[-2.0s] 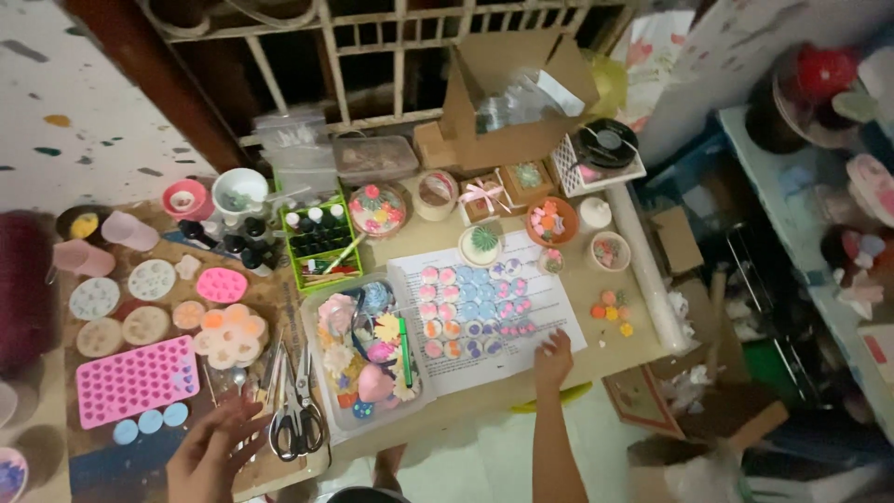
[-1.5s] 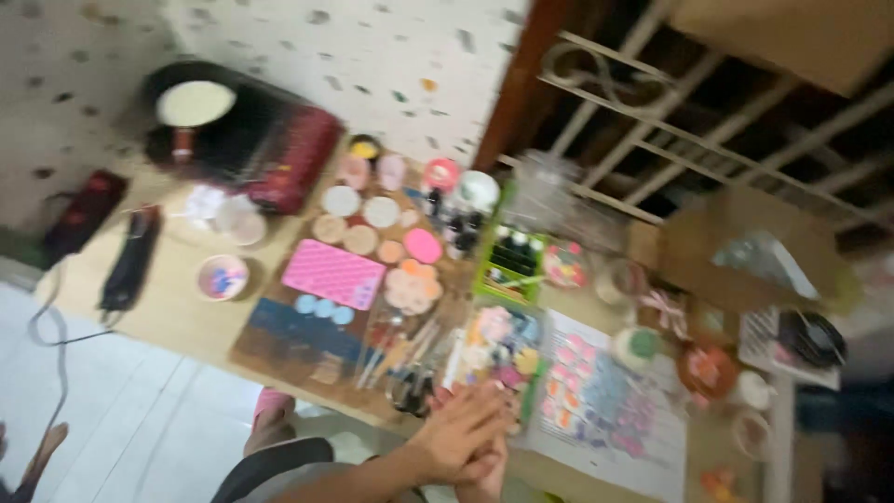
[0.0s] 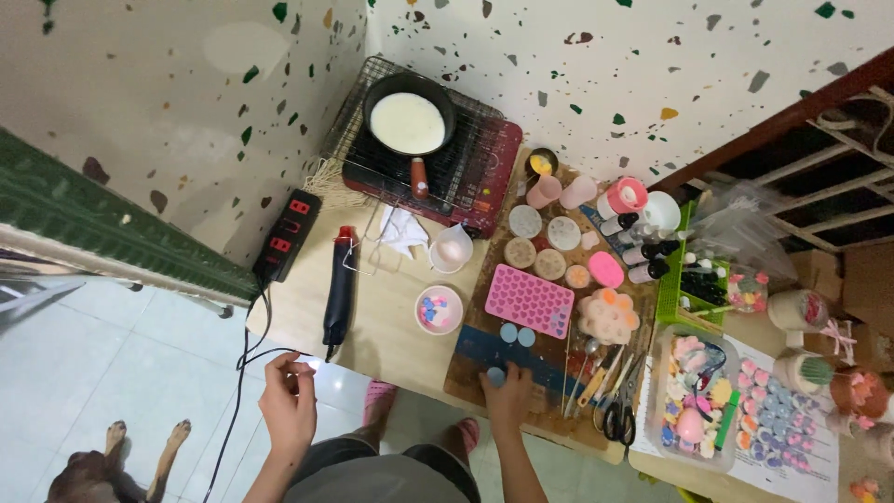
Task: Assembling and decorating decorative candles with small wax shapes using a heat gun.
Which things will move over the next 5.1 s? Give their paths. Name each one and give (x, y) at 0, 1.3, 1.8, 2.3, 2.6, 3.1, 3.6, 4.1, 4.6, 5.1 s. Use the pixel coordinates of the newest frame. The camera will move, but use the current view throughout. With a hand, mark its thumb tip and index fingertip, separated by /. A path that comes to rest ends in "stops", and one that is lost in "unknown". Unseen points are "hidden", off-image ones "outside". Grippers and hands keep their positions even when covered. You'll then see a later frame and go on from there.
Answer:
small pink wax star: hidden hidden (425, 316) (419, 340) (413, 339) (399, 347) (389, 351) (384, 345) (409, 361) (431, 355)
left hand: (302, 371)/(296, 357) (255, 410)/(254, 403) (365, 362)/(372, 355) (400, 331)/(419, 336) (391, 330)/(414, 332) (394, 345)/(401, 338) (384, 350)/(389, 342) (371, 342)/(382, 338) (406, 346)/(416, 346) (431, 360)/(431, 352)
right hand: (479, 377)/(506, 366) (428, 317)/(433, 319) (421, 324)/(426, 318) (421, 350)/(424, 329) (469, 317)/(472, 313) (482, 328)/(481, 325) (438, 333)/(443, 316) (441, 334)/(444, 329) (444, 343)/(446, 331) (434, 373)/(437, 351)

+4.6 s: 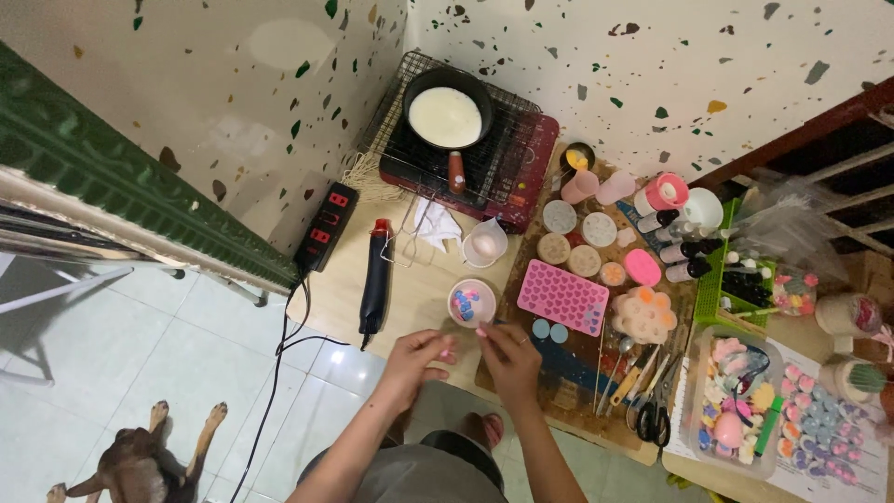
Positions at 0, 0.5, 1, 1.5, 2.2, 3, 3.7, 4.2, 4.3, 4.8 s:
small pink wax star: (446, 354) (469, 348) (468, 354) (409, 379) (435, 338) (491, 325) (497, 343) (463, 340) (450, 337) (306, 418)
small pink wax star: hidden hidden hidden hidden hidden (520, 341) (510, 355) (477, 348) (465, 345) (318, 415)
left hand: (443, 339)/(452, 339) (469, 353)/(469, 346) (455, 346)/(462, 344) (407, 363)/(413, 363) (436, 321)/(438, 315) (476, 311)/(486, 314) (476, 332)/(497, 327) (430, 329)/(460, 326) (420, 330)/(450, 324) (281, 417)/(308, 404)
right hand: (481, 337)/(483, 325) (473, 366)/(476, 345) (472, 365)/(473, 350) (468, 316)/(468, 308) (463, 307)/(470, 301) (520, 351)/(524, 334) (506, 362)/(520, 349) (469, 359)/(484, 346) (460, 356)/(475, 342) (404, 328)/(374, 302)

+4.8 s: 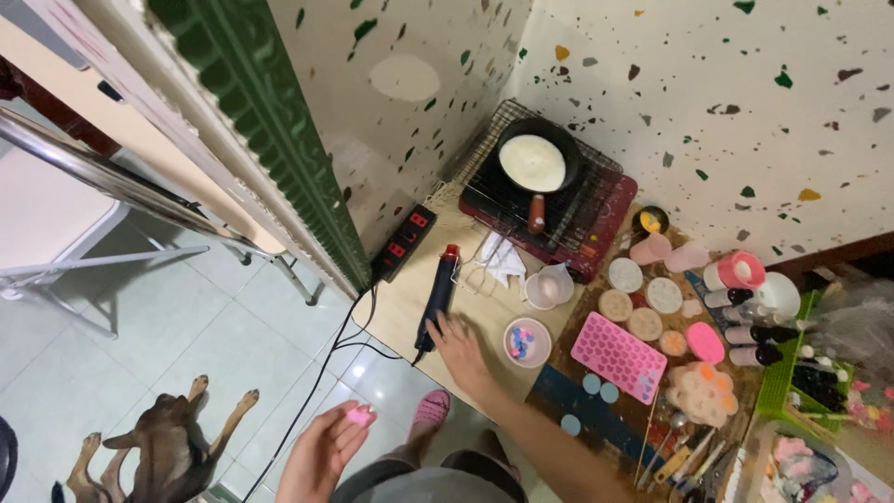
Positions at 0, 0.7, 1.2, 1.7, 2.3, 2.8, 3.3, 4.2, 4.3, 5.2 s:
black heat gun with red nozzle: (437, 300) (492, 459) (699, 492) (644, 454) (632, 457) (631, 452) (636, 452) (631, 439) (631, 437) (625, 433)
small pink wax star: (355, 416) (309, 391) (467, 460) (494, 439) (508, 427) stops
small pink wax star: (366, 416) (317, 382) (480, 452) (508, 433) (522, 421) stops
left hand: (333, 410)/(358, 403) (301, 379)/(317, 374) (465, 445)/(482, 446) (492, 427)/(507, 427) (506, 414)/(523, 412) stops
right hand: (456, 351)/(432, 320) (473, 472)/(489, 429) (682, 488)/(686, 466) (631, 452)/(651, 437) (621, 461)/(639, 441) (623, 455)/(640, 436) (630, 458)/(648, 437) (624, 441)/(643, 422) (625, 436)/(643, 418) (618, 433)/(633, 414)

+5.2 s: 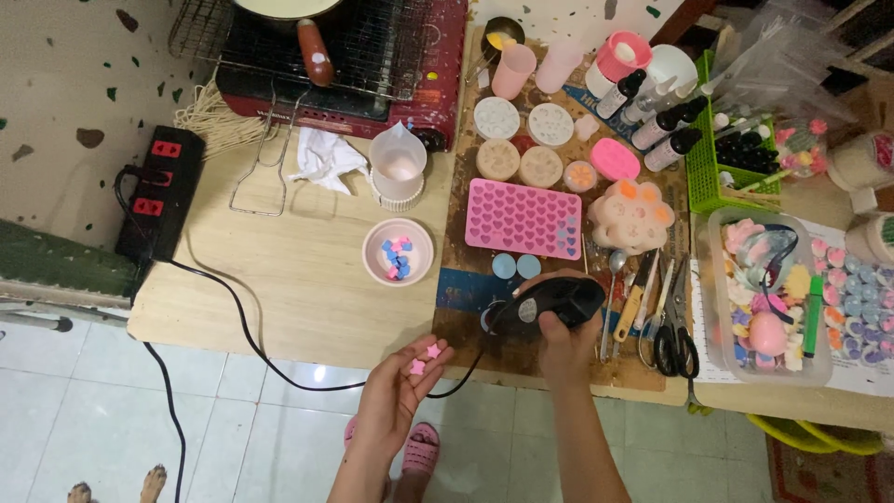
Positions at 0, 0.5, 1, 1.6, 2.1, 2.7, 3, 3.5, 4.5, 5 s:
black heat gun with red nozzle: (543, 306) (579, 320) (555, 311) (549, 304) (552, 303) (554, 309) (554, 309) (558, 312) (305, 343) (306, 262)
small pink wax star: (416, 366) (414, 366) (413, 368) (412, 371) (409, 372) (408, 372) (407, 372) (402, 372) (381, 381) (368, 387)
small pink wax star: (433, 351) (429, 351) (428, 352) (429, 354) (425, 355) (424, 355) (424, 355) (418, 356) (403, 359) (393, 362)
right hand: (541, 310)/(552, 277) (593, 336)/(594, 285) (567, 318)/(568, 277) (563, 309)/(565, 272) (565, 308)/(566, 270) (570, 315)/(571, 274) (570, 317)/(571, 277) (578, 318)/(577, 276) (303, 398)/(273, 406) (360, 327)/(329, 304)

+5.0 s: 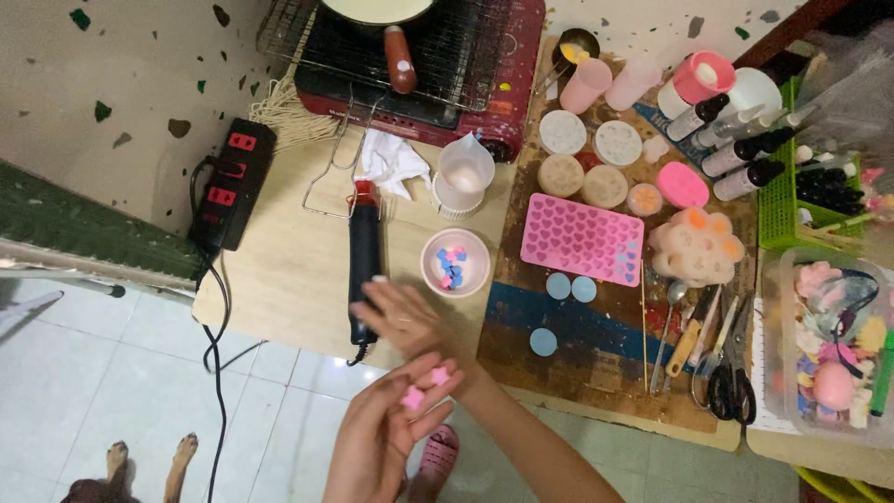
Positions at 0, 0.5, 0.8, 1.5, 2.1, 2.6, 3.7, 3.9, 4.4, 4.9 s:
small pink wax star: (412, 398) (517, 388) (557, 390) (550, 383) (546, 346) (546, 342) (546, 343) (546, 343) hidden hidden
small pink wax star: (439, 374) (541, 368) (539, 377) (514, 387) (495, 395) (495, 399) (507, 385) (510, 389) (532, 357) (534, 348)
left hand: (397, 382)/(431, 359) (487, 358)/(533, 354) (529, 372)/(543, 359) (537, 377)/(543, 375) (491, 363)/(509, 362) (486, 368)/(507, 364) (490, 358)/(527, 361) (494, 366)/(519, 367) (484, 370)/(499, 358) (471, 375)/(490, 366)
right hand: (404, 333)/(377, 308) (510, 404)/(527, 376) (556, 398)/(554, 389) (553, 393)/(559, 375) (544, 352)/(550, 340) (547, 367)/(545, 342) (507, 398)/(514, 376) (508, 396)/(518, 382) (531, 367)/(540, 351) (535, 357)/(539, 343)

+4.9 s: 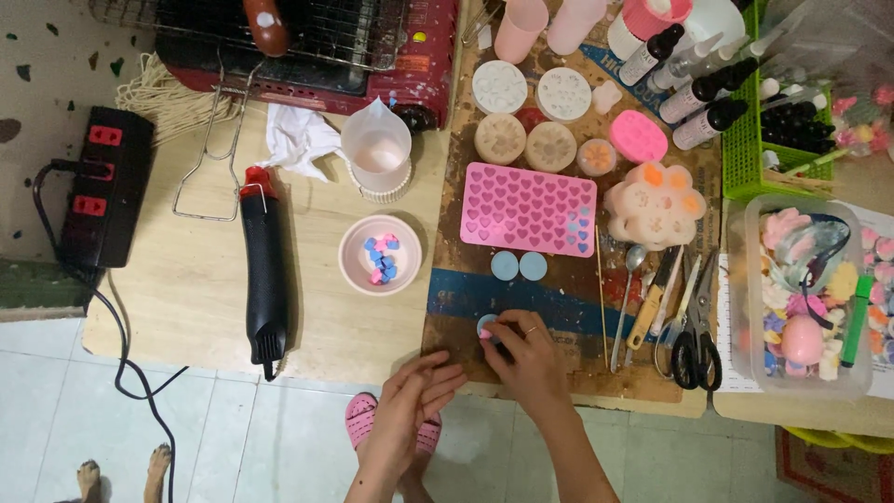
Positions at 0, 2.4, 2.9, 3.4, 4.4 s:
round blue wax candle: (489, 327) outside outside hidden hidden
right hand: (487, 342)/(489, 328) outside (881, 375)/outside (874, 382)/outside (494, 270)/(519, 247)

